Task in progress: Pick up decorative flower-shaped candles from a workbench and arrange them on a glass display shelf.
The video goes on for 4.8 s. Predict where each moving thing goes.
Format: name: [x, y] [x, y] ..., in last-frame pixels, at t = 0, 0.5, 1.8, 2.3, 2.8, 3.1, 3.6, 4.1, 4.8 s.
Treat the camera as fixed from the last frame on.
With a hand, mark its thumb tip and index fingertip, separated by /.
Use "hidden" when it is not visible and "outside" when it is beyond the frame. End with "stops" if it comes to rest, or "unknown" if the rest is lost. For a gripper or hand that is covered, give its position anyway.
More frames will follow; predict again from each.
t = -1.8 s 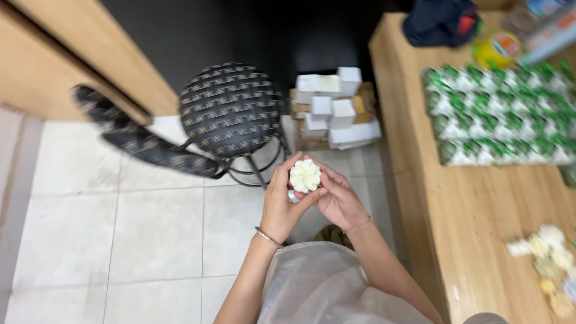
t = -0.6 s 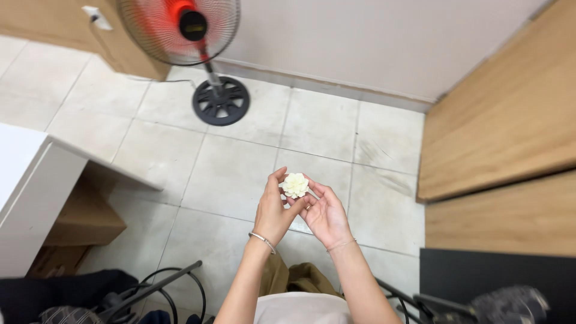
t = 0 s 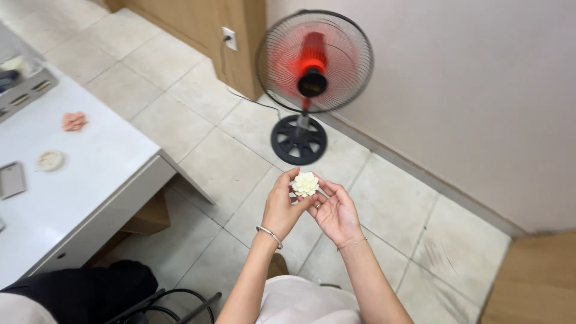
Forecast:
cream flower-shaped candle: [305, 184] [249, 98] outside outside outside outside outside outside outside
left hand: [312, 198]/[298, 169] [260, 105]/[238, 90] outside outside outside outside outside outside outside
right hand: [329, 183]/[312, 176] [267, 90]/[252, 94] outside outside outside outside outside outside outside

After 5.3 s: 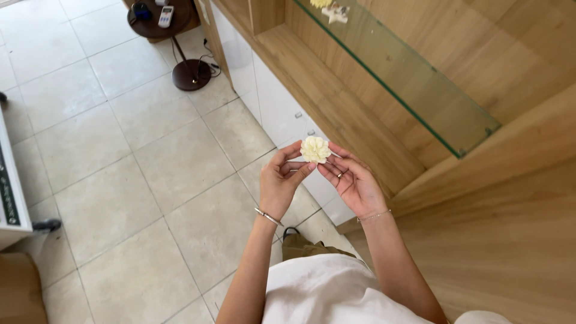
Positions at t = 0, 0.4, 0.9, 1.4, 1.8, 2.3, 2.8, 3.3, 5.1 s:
cream flower-shaped candle: [315, 149] [325, 78] [343, 34] [345, 28] [343, 27] [345, 27] [345, 27] hidden hidden
left hand: [311, 166]/[300, 142] [318, 89]/[314, 73] [331, 43]/[335, 30] [335, 33]/[339, 20] [333, 35]/[337, 21] [325, 30]/[330, 13] [352, 89]/[355, 85] [350, 245]/[357, 248] outside
right hand: [339, 159]/[330, 146] [343, 89]/[339, 78] [345, 44]/[354, 35] [345, 40]/[357, 35] [342, 40]/[354, 31] [343, 58]/[362, 53] [358, 134]/[368, 133] [339, 283]/[349, 282] unknown

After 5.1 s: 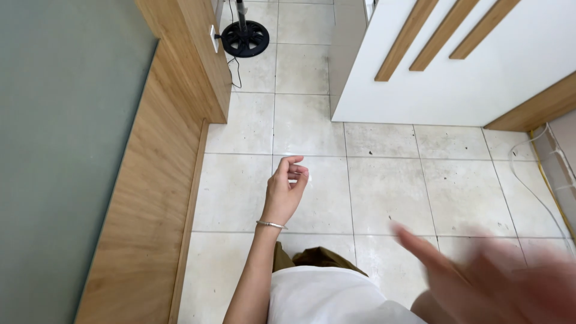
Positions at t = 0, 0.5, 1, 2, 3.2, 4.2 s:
left hand: [306, 174]/[302, 161] [280, 61]/[279, 53] outside outside outside outside

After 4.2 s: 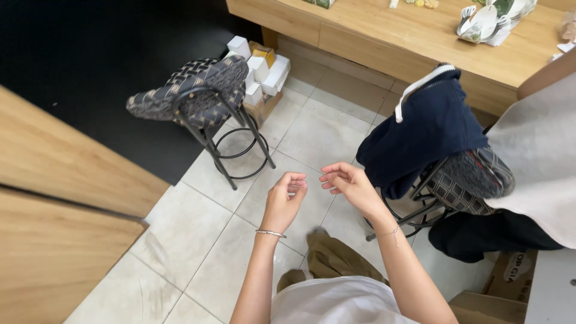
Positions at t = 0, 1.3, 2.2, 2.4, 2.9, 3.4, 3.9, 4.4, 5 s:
white bear-shaped candle: [393, 4] [393, 4] [393, 4] [393, 4] [393, 4] outside outside outside outside
left hand: [306, 185]/[304, 177] [363, 4]/[363, 3] outside [385, 8]/outside [389, 19]/outside outside/[392, 0] outside outside outside
right hand: [332, 178]/[323, 171] [374, 15]/[371, 11] [401, 3]/[400, 4] [404, 2]/[405, 2] [392, 21]/[398, 11] [405, 1]/[401, 2] outside outside outside

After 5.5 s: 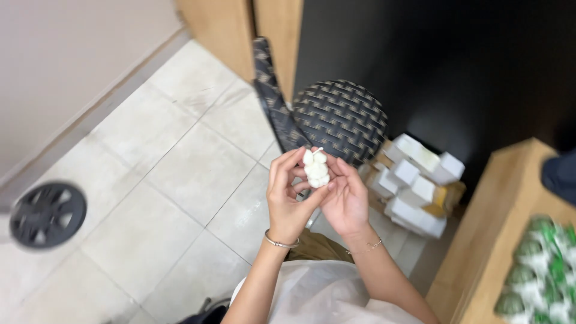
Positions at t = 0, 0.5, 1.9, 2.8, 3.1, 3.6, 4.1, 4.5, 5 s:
white bear-shaped candle: [316, 168] [233, 164] outside outside outside outside outside hidden hidden
left hand: [331, 186]/[304, 149] [251, 170]/[213, 155] outside outside outside outside outside unknown
right hand: [343, 161]/[317, 153] [248, 150]/[226, 153] outside outside outside outside outside unknown

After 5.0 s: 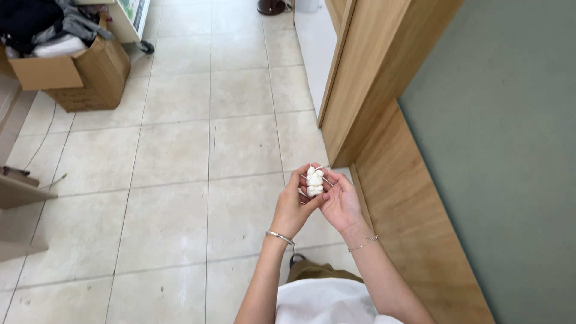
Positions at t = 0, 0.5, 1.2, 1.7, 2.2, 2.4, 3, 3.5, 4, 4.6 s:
white bear-shaped candle: [315, 182] [301, 72] outside outside outside outside outside stops
left hand: [327, 197]/[309, 165] [308, 83]/[292, 72] outside outside outside outside outside outside outside outside
right hand: [331, 171]/[313, 165] [315, 72]/[303, 70] outside outside outside outside outside outside outside outside

